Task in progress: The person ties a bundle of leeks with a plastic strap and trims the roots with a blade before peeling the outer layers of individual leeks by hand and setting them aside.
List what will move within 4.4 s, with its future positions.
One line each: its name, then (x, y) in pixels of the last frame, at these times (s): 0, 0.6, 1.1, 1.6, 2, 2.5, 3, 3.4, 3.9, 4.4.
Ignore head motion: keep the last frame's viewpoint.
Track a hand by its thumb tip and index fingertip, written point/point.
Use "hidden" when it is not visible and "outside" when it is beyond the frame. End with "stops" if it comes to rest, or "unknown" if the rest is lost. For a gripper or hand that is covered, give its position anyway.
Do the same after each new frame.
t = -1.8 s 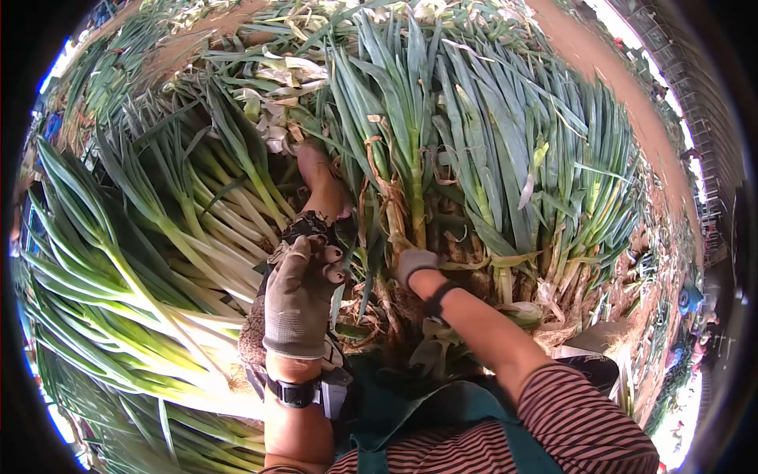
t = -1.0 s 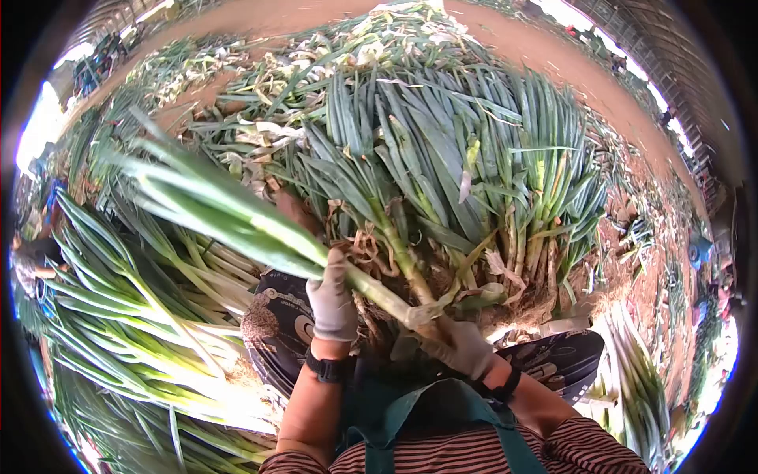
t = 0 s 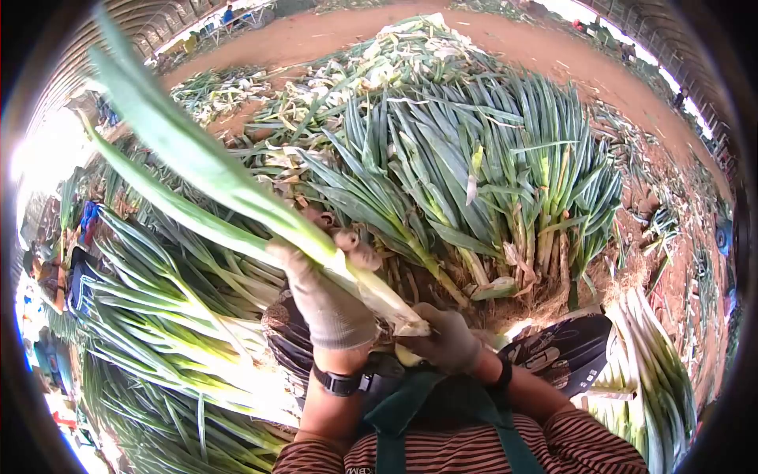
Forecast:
leek with long straight leaves: (310, 241) (375, 169) (298, 227) (275, 261) (253, 256) (301, 254) (360, 271) (331, 274) (360, 278) (366, 287)
left hand: (288, 242)/(324, 222) (372, 282)/(373, 275) (300, 208)/(314, 210) (262, 231)/(270, 235) (222, 227)/(239, 232) (256, 241)/(265, 225) (348, 260)/(344, 250) (323, 254)/(317, 250) (319, 259)/(344, 231) (324, 269)/(363, 250)
right hand: (403, 347)/(404, 313) (466, 302)/(447, 287) (428, 313)/(429, 272) (454, 392)/(469, 373) (517, 350)/(519, 332) (425, 330)/(436, 309) (379, 300)/(378, 276) (484, 331)/(495, 319) (397, 309)/(397, 303) (403, 320)/(391, 315)

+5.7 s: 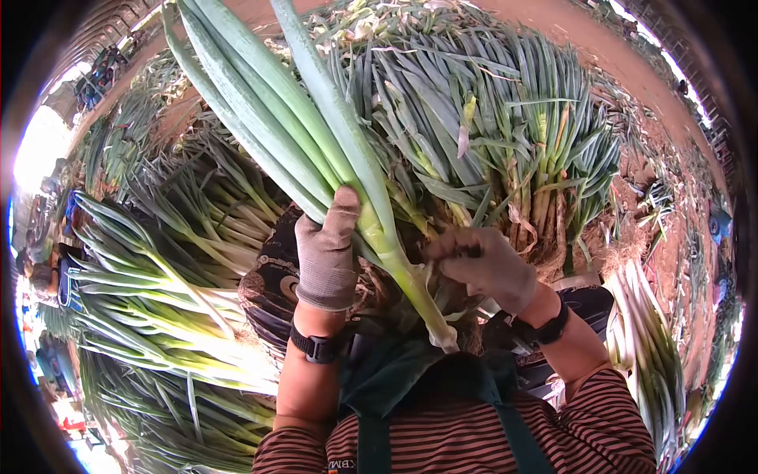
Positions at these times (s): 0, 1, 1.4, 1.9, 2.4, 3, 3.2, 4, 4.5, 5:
leek with long straight leaves: (373, 225) (349, 213) (252, 221) (191, 259) (186, 264) hidden hidden hidden hidden hidden
thick leek with broad bent leaves: (400, 199) (400, 199) (400, 199) (400, 199) (400, 199) (400, 199) (396, 196) (386, 210) (334, 186) (314, 164)
left hand: (349, 189)/(361, 186) (343, 229)/(386, 230) (224, 213)/(258, 209) (170, 242)/(191, 238) (170, 264)/(199, 247) (116, 304)/(123, 305) (162, 259)/(168, 249) (358, 241)/(363, 244) (361, 197)/(380, 191) (414, 236)/(415, 214)
right hand: (438, 271)/(431, 262) (424, 311)/(412, 316) (401, 351)/(401, 349) (496, 393)/(510, 382) (400, 332)/(395, 293) (438, 280)/(447, 275) (433, 253)/(441, 251) (418, 270)/(430, 268) (415, 292)/(431, 268) (425, 294)/(443, 261)

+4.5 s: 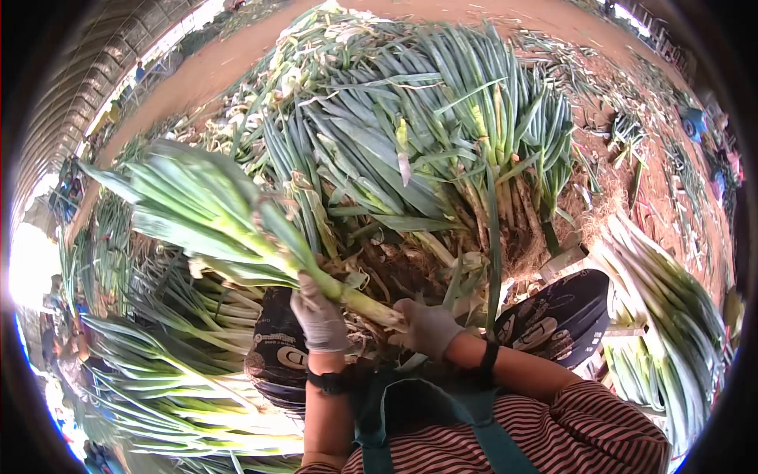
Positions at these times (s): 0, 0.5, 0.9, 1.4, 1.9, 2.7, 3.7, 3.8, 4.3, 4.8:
thick leek with broad bent leaves: (290, 263) (261, 255) (225, 282) (214, 277) (252, 265) (248, 255) (291, 225) (269, 242) (275, 235) (343, 174)
left hand: (300, 279)/(321, 262) (352, 300)/(351, 278) (293, 298)/(305, 277) (300, 258)/(323, 281) (410, 313)/(411, 311) (253, 282)/(262, 268) (290, 293)/(291, 286) (271, 258)/(281, 250) (288, 256)/(286, 241) (353, 320)/(356, 318)
right hand: (389, 336)/(398, 310) (387, 343)/(397, 306) (413, 374)/(389, 336) (401, 362)/(394, 346) (417, 390)/(398, 379) (397, 381)/(374, 363) (409, 319)/(411, 292) (410, 318)/(418, 290) (402, 336)/(391, 322) (419, 298)/(417, 284)

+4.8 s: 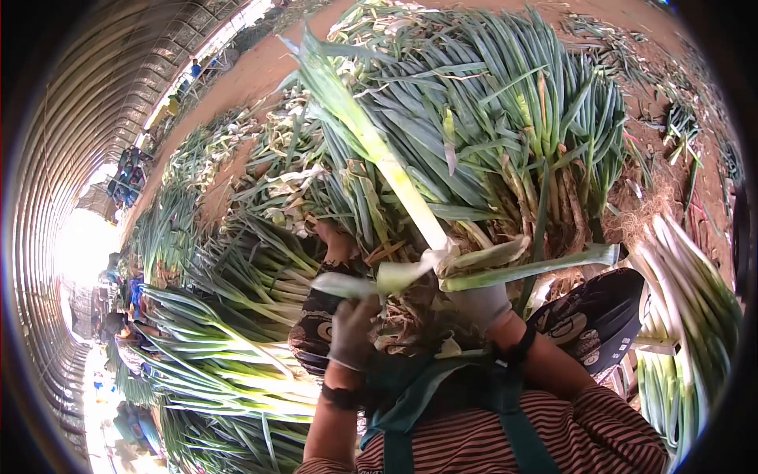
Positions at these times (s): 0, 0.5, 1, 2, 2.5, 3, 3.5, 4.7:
thick leek with broad bent leaves: (385, 164) (335, 197) (331, 203) (299, 210) (323, 224) (317, 235) (257, 301) (276, 302)
left hand: (377, 296)/(383, 296) (346, 216)/(358, 214) (342, 220)/(351, 219) (309, 229)/(327, 210) (336, 254)/(339, 229) (350, 256)/(351, 256) (365, 298)/(372, 292) (274, 272)/(286, 276)
right hand: (447, 284)/(446, 270) (439, 297)/(442, 277) (446, 287)/(453, 269) (423, 315)/(420, 299) (417, 326)/(411, 307) (418, 345)/(403, 333) (421, 346)/(411, 333) (421, 401)/(432, 392)

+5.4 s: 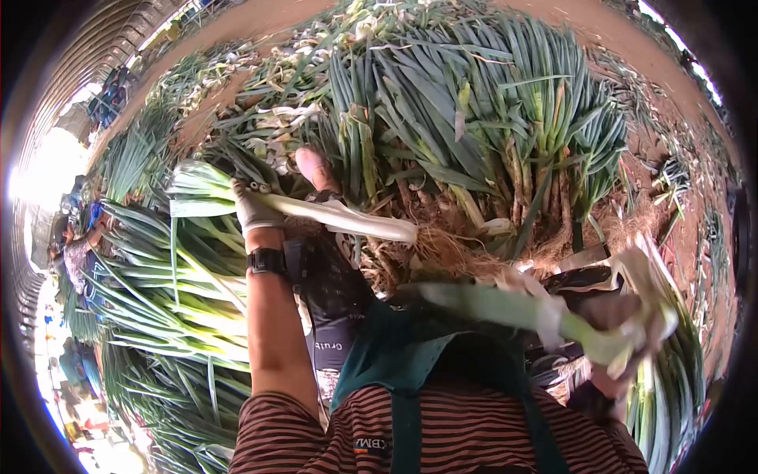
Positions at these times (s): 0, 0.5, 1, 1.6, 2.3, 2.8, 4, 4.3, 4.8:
thick leek with broad bent leaves: (246, 197) (228, 188) (251, 206) (157, 257) hidden hidden hidden hidden hidden
leek with slender upright leaves: (362, 148) (362, 148) (362, 148) (362, 148) (362, 148) (362, 148) (362, 148) (363, 169) (384, 163)
left hand: (231, 177)/(247, 183) (203, 180)/(232, 172) (234, 200)/(256, 194) (138, 251)/(169, 236) (221, 431)/(222, 434) (250, 309)/(255, 313) (283, 183)/(292, 183) (283, 183)/(293, 183) (321, 181)/(330, 185)
right hand: (607, 323)/(590, 324) (378, 253)/(385, 231) (401, 309)/(415, 322) (452, 269)/(455, 238) (553, 248)/(564, 66) (631, 86)/(628, 16) (386, 275)/(393, 271) (370, 220)/(387, 217) (403, 228)/(412, 227)

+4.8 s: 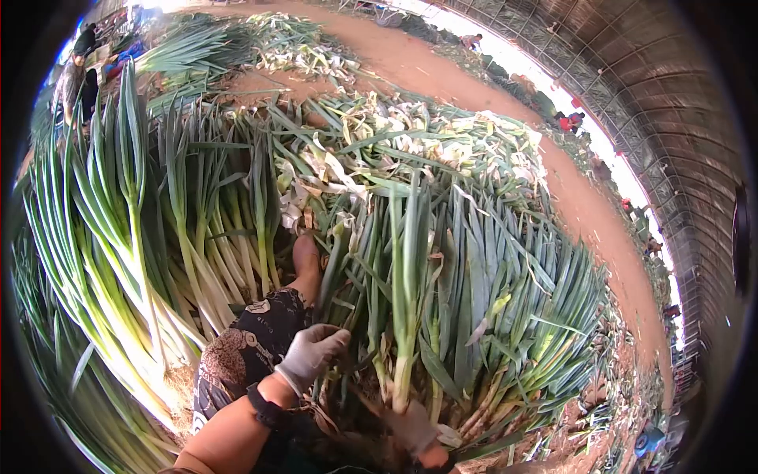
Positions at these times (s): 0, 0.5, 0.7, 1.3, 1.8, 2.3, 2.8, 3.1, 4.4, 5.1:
leek with slender upright leaves: (405, 338) (323, 333) (298, 307) (308, 316) (353, 317) (415, 312) (358, 361) (341, 365) (355, 365) (271, 314)
left hand: (349, 335)/(349, 336) (328, 348)/(345, 340) (293, 328)/(314, 315) (298, 337)/(323, 328) (351, 370)/(366, 360) (364, 408)/(348, 376) (353, 366)/(362, 356) (333, 377)/(351, 355) (358, 371)/(362, 371) (271, 330)/(279, 324)
right hand: (380, 408)/(385, 407) (376, 445)/(379, 437) (406, 428)/(410, 426) (406, 405)/(418, 406) (351, 446)/(352, 435) (421, 454)/(434, 438) (374, 418)/(393, 406) (362, 401)/(362, 404) outside outside/(434, 467)

